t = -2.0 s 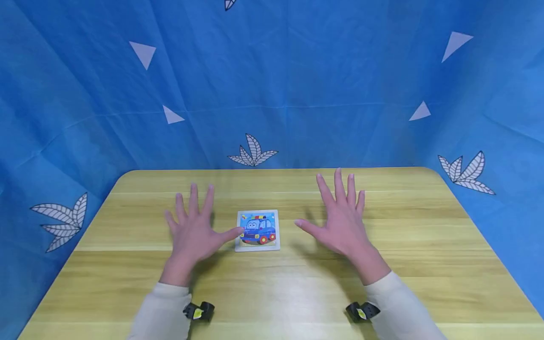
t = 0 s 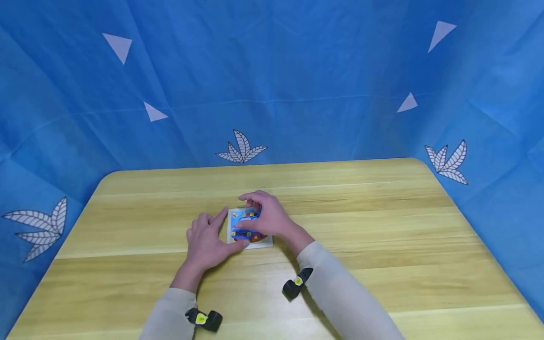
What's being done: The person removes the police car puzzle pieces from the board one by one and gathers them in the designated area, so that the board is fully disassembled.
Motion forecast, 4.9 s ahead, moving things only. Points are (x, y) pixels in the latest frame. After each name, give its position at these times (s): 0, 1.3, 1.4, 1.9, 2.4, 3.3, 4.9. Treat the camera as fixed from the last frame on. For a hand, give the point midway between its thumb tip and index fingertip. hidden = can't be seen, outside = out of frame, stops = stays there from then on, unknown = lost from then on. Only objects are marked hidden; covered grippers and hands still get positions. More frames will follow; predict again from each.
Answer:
right hand: (241, 211) (235, 221) (235, 221) (235, 221) (235, 222) (235, 220) (244, 217)

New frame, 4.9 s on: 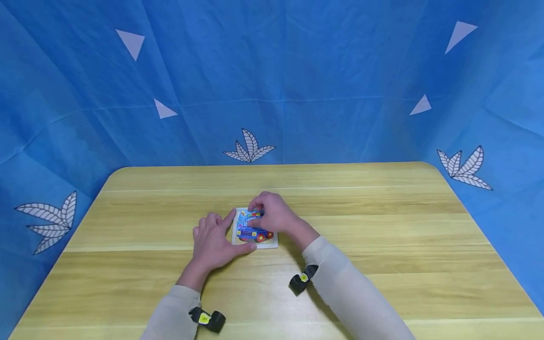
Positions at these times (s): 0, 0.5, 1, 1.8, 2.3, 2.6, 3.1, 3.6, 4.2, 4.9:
light blue corner puzzle piece with yellow mark: (244, 215) (245, 216) (246, 216) (248, 214) (256, 213) (266, 211) (276, 209) (286, 205) (293, 205) (294, 206)
right hand: (250, 217) (250, 218) (251, 216) (253, 214) (263, 213) (272, 211) (282, 208) (292, 204) (299, 204) (299, 205)

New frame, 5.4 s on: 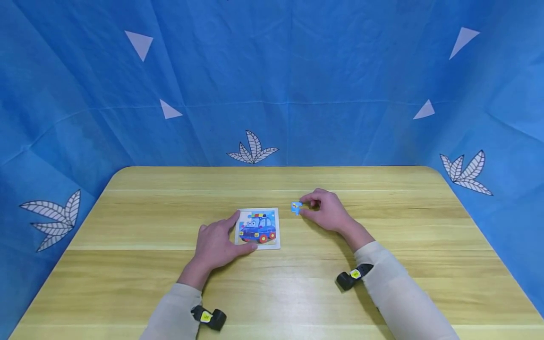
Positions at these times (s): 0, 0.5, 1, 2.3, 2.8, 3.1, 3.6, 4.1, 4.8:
right hand: (301, 206) (293, 208) (277, 214) (251, 217) stops

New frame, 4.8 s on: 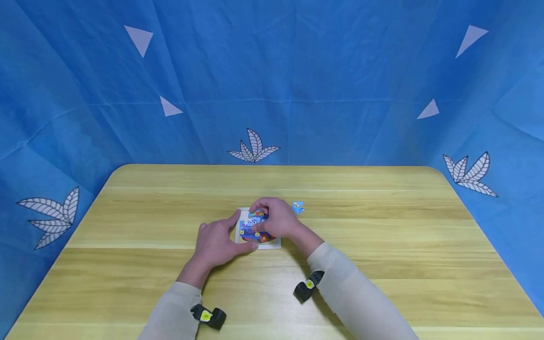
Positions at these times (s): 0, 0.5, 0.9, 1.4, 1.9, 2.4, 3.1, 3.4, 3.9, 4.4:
puzzle piece with red and yellow siren lights: (257, 214) (256, 215) (258, 215) (257, 216) (256, 217) (258, 218) (272, 218) (281, 217) (304, 214) (315, 210)
right hand: (253, 220) (254, 219) (260, 216) (260, 219) (260, 219) (262, 220) (277, 219) (285, 218) (309, 215) (320, 211)

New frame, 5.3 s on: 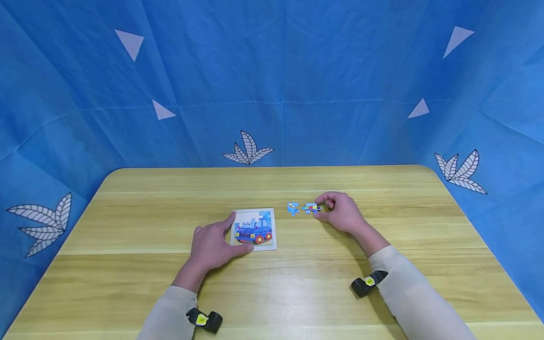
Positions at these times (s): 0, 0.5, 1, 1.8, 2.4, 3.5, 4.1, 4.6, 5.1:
right hand: (316, 208) (314, 208) (314, 209) (314, 209) (302, 213) (270, 219) stops

